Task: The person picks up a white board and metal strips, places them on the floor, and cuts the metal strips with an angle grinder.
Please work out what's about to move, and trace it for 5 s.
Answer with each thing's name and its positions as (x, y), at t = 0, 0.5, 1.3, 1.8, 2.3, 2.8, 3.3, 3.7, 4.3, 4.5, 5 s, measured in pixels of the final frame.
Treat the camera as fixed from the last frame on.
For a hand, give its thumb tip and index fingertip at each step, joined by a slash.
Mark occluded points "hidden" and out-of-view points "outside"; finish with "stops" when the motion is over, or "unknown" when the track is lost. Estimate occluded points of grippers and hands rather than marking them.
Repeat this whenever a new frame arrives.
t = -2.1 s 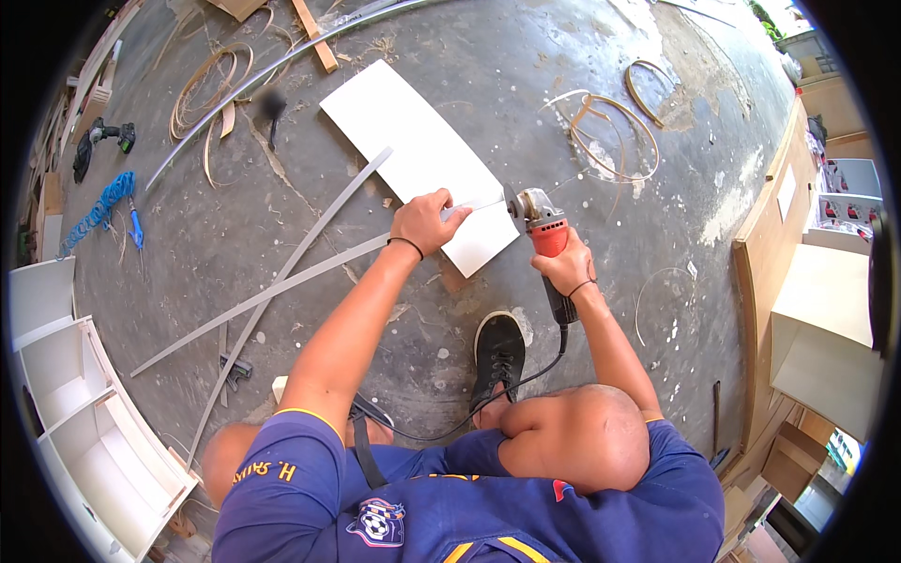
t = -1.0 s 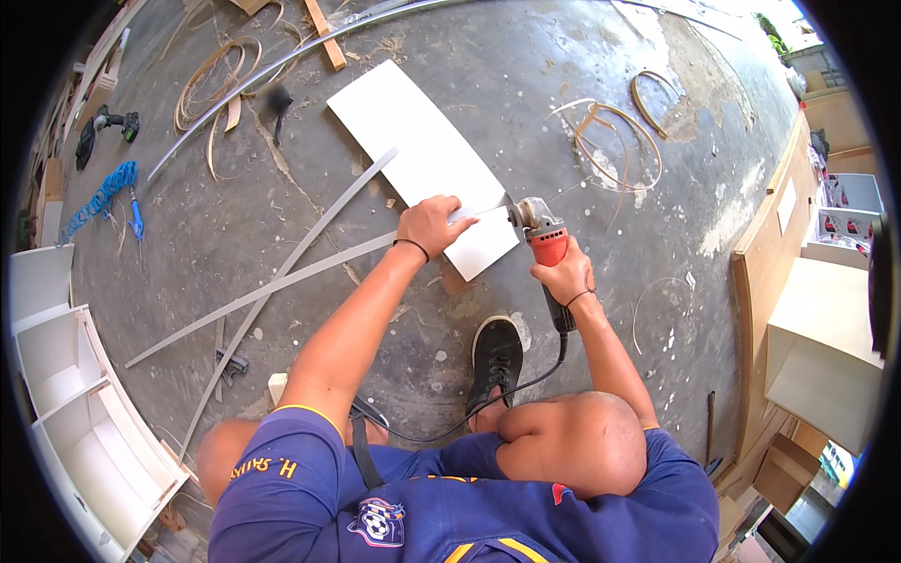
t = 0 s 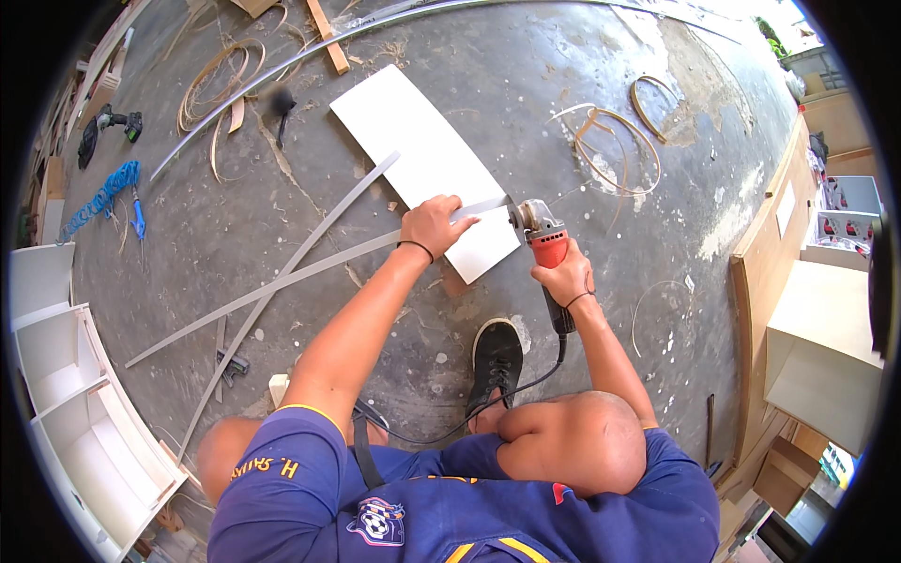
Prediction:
red and black angle grinder: (553, 251) (556, 251) (550, 257) (561, 257) (569, 227) (568, 219) (625, 253) (650, 289) (641, 294) stops
long silvery-white metal strip: (315, 269) (315, 261) (322, 268) (318, 266) (296, 267) stops
left hand: (477, 218)/(454, 213) (453, 213)/(452, 201) (463, 220)/(458, 207) (458, 219)/(451, 204) (545, 286)/(547, 307) (551, 283)/(533, 304) (550, 323)/(539, 324) (543, 328)/(537, 328) (541, 351)/(536, 348) (538, 356)/(530, 354) (428, 282)/(425, 255)

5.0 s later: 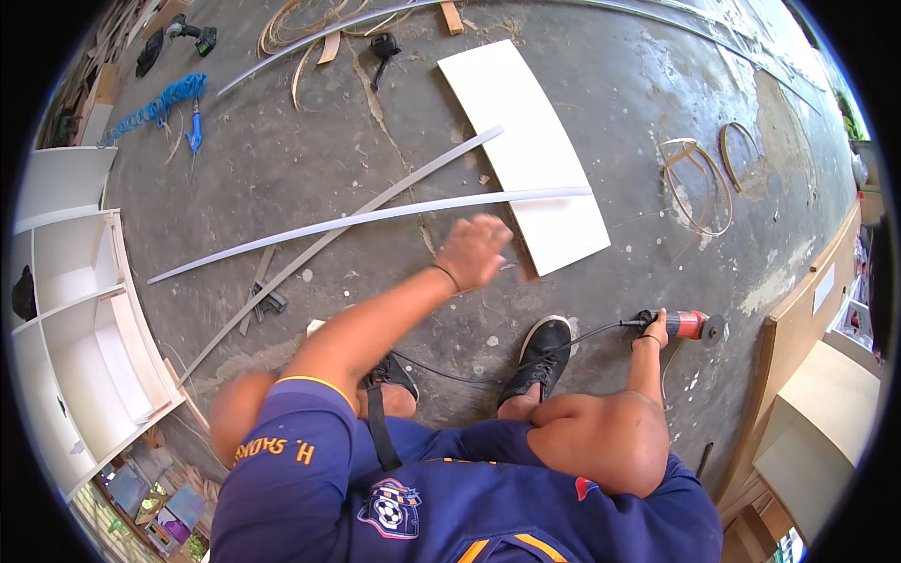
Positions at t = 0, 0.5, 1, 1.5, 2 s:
long silvery-white metal strip: (363, 218) (363, 218) (379, 214) (395, 244) (316, 199)
long grey metal strip: (324, 241) (335, 238) (337, 237) (371, 270) (323, 300)
left hand: (503, 263)/(508, 236) (408, 192)/(401, 184) (409, 191)/(405, 202) (478, 222)/(467, 228) (368, 207)/(361, 181)
right hand: (666, 307)/(655, 320) (619, 319)/(637, 331) (572, 280)/(593, 257) (548, 244)/(554, 235) (584, 171)/(589, 156)

